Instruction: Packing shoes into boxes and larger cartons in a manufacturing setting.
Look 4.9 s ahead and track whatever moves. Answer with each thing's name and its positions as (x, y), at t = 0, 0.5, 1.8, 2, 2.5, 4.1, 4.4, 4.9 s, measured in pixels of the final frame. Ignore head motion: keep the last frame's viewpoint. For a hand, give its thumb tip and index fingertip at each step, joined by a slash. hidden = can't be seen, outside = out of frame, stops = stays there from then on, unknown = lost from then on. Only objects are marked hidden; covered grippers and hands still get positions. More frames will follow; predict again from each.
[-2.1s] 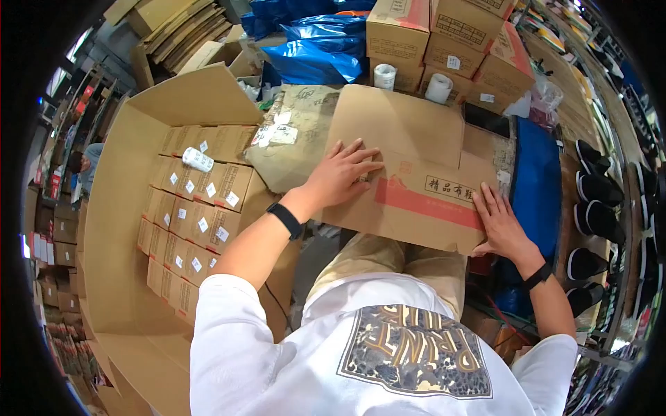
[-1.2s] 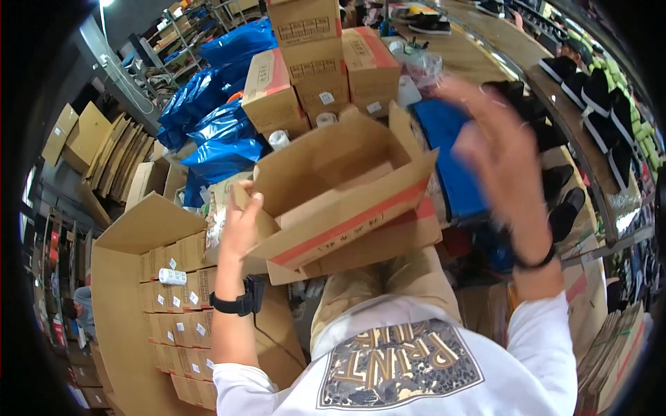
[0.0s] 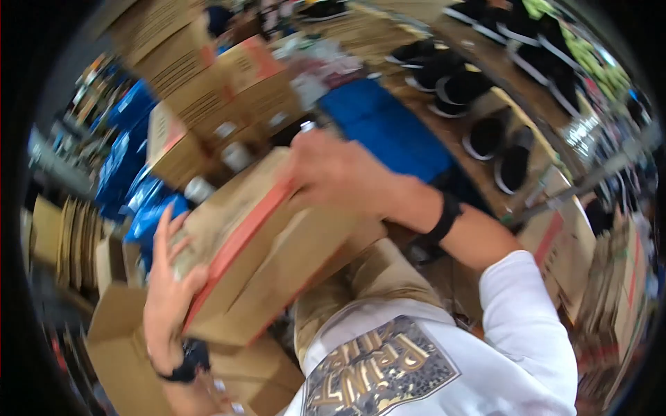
brown shoebox with red stripe: (255, 234) (233, 209) (222, 234) (221, 230) (252, 236) (328, 80) (250, 24) (241, 51)
brown shoebox with red stripe: (307, 260) (307, 260) (307, 260) (307, 260) (307, 260) (307, 260) (307, 260) (273, 239)
pair of black slip-on shoes: (450, 81) (447, 79) (258, 154) (236, 230) (260, 238) hidden hidden hidden
left hand: (212, 275)/(183, 219) (232, 280)/(226, 270) (235, 254)/(231, 229) (216, 295)/(205, 266) (190, 259)/(184, 249) (299, 233)/(246, 182) (257, 276)/(225, 240) (235, 298)/(226, 273)
right hand: (298, 203)/(280, 179) (455, 70)/(471, 64) (270, 177)/(258, 167) (284, 222)/(277, 210) (302, 154)/(282, 138) (368, 133)/(364, 100) (277, 4)/(273, 23) (367, 238)/(327, 211)

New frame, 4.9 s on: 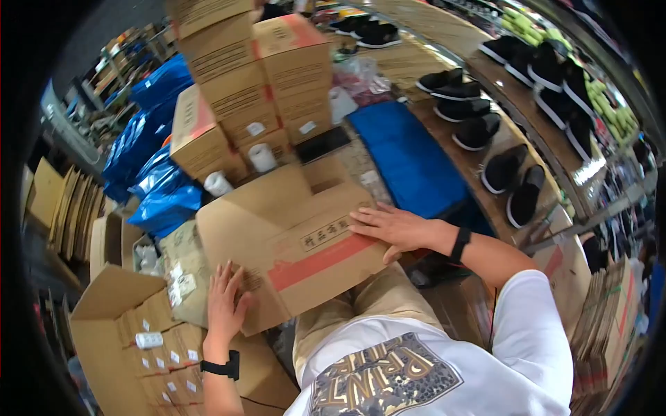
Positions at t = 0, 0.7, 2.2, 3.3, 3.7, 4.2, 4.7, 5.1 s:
brown shoebox with red stripe: (291, 244) (312, 257) (309, 246) (290, 211) (268, 221) (268, 221) (268, 221) (264, 232)
pair of black shoes with gray soles: (515, 182) (515, 182) (515, 182) (497, 185) (428, 214) (259, 206) (283, 231) hidden
left hand: (247, 297)/(242, 271) (174, 296)/(140, 255) (247, 277)/(227, 240) (301, 295)/(292, 270) (362, 260)/(365, 236) (274, 261)/(276, 237) (208, 262)/(195, 238) (240, 280)/(225, 238)
right hand: (387, 256)/(353, 225) (369, 174)/(362, 166) (321, 217)/(311, 178) (508, 165)/(497, 156) (411, 199)/(384, 188) (292, 199)/(292, 190) (329, 175)/(320, 158) (331, 224)/(312, 193)

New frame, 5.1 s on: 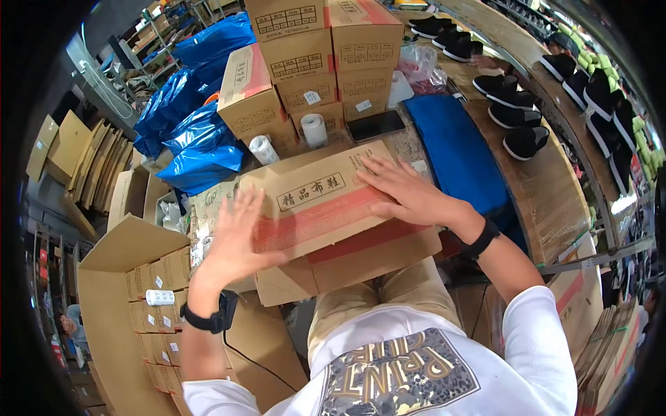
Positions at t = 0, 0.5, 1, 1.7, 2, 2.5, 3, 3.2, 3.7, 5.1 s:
brown shoebox with red stripe: (323, 198) (343, 204) (329, 210) outside outside (170, 400) hidden hidden hidden hidden
brown shoebox with red stripe: (354, 260) (354, 260) (354, 260) (354, 260) (354, 260) (354, 260) (329, 224) (338, 220) (339, 212) (389, 225)
left hand: (275, 246)/(267, 200) (269, 268)/(268, 235) (266, 217)/(281, 212) unknown
right hand: (381, 203)/(368, 169) (401, 221)/(388, 193) (365, 237)/(352, 203) (278, 284)/(264, 270) (325, 290)/(317, 288) (373, 278)/(362, 271) (399, 228)/(389, 209) (409, 235)/(395, 201) (420, 248)/(387, 202) (470, 207)/(460, 194)

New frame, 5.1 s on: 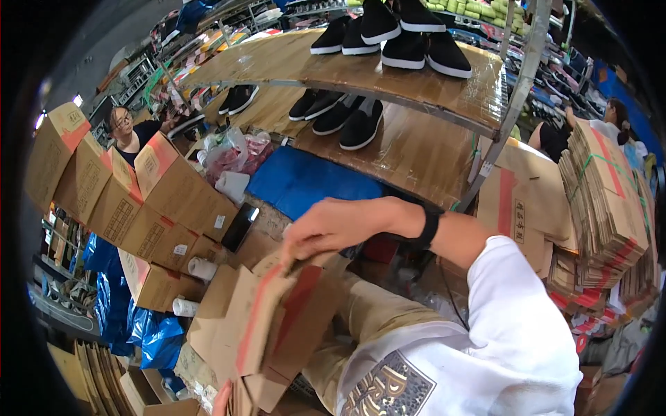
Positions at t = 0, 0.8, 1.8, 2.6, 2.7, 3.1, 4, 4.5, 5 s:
brown shoebox with red stripe: (265, 317) (254, 320) (254, 316) (214, 344) (206, 337) (231, 327) (246, 315) (254, 314) (256, 315)
left hand: outside/(229, 389) (256, 378)/(248, 362) (262, 407)/(236, 365) (154, 412)/(148, 405) outside/(139, 414) (189, 362)/(189, 359) (215, 359)/(189, 343) (228, 344)/(206, 332) (230, 346)/(206, 333)
right hand: (303, 260)/(291, 255) (301, 303)/(292, 298) (285, 239)/(297, 248) (308, 353)/(282, 345) (291, 338)/(273, 330) (263, 320)/(269, 306) (251, 246)/(239, 222) (249, 266)/(242, 243) (258, 275)/(242, 246)

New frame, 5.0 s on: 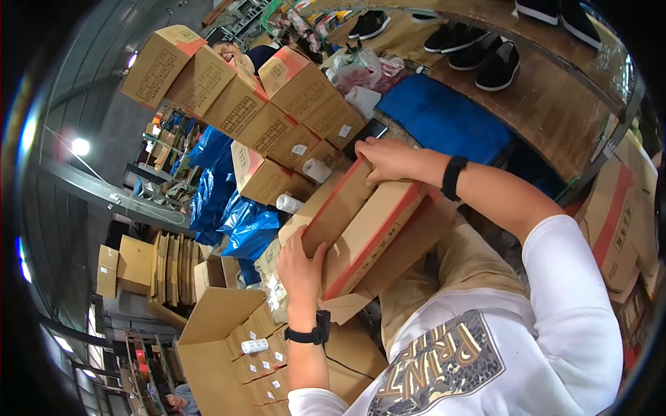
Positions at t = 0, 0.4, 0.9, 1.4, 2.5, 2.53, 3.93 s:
brown shoebox with red stripe: (359, 224) (361, 229) (316, 190) (314, 221) (340, 222) (339, 221) (312, 211)
pair of black shoes with orange soles: (487, 59) (487, 59) (487, 59) (487, 59) (483, 65) (482, 66) (346, 152)
left hand: (322, 246)/(304, 229) (294, 287)/(280, 273) (297, 293)/(295, 285) (347, 257)/(337, 246) (347, 267)/(337, 268) (346, 267)/(337, 269) (331, 234)/(323, 214)
right hand: (373, 185)/(364, 155) (391, 168)/(398, 150) (385, 164)/(388, 157) (325, 198)/(314, 196) (487, 68)/(498, 49) (482, 69)/(494, 50) (354, 153)/(341, 146)

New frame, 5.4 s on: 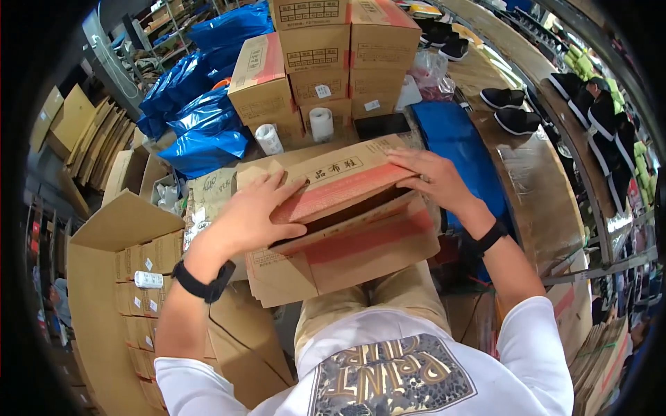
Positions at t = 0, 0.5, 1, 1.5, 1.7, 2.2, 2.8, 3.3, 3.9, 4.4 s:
brown shoebox with red stripe: (333, 192) (327, 191) (171, 76) (249, 41) (245, 42) (254, 40) (265, 23) stops
brown shoebox with red stripe: (349, 255) (349, 255) (349, 255) (349, 255) (349, 255) (349, 255) (321, 221) (329, 196) (330, 180) (343, 186)
left hand: (295, 235)/(296, 181) (265, 216)/(274, 210) (144, 166)/(174, 136) (236, 89)/(224, 72) (261, 98)/(254, 80) (265, 83)/(226, 77) (273, 248)/(274, 217) (268, 253)/(277, 227) (270, 247)/(270, 216) (260, 318)/(276, 258)
right hand: (401, 195)/(390, 161) (411, 190)/(411, 158) (461, 159)/(451, 124) (478, 195)/(468, 186) (459, 209)/(449, 204) (454, 210)/(445, 207) (412, 240)/(404, 213) (410, 251)/(389, 202) (414, 220)/(418, 214) (474, 209)/(466, 197)

